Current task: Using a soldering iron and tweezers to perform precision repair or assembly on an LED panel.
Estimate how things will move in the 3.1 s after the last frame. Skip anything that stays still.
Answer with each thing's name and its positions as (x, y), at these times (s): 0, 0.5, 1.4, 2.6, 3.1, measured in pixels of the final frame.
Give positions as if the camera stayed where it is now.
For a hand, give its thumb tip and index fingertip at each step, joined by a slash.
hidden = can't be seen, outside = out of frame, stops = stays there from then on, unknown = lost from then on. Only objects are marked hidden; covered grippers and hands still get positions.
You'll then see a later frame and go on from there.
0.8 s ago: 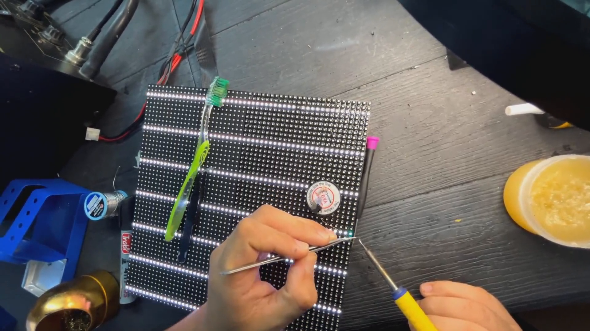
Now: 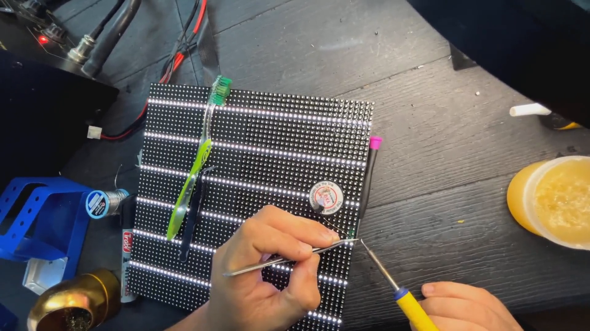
metal tweezers: (289, 258) (291, 261) (298, 268) (276, 248) outside
yellow and blue soldering iron: (407, 302) (412, 299) (437, 277) (426, 286) (427, 278)
left hand: (313, 253)/(303, 255) (315, 255)/(305, 258) (315, 262)/(318, 254) (308, 252)/(320, 248) outside
right hand: outside/(420, 317) outside/(421, 318) (432, 322)/(431, 323) (430, 330)/(418, 316) outside/(435, 319)

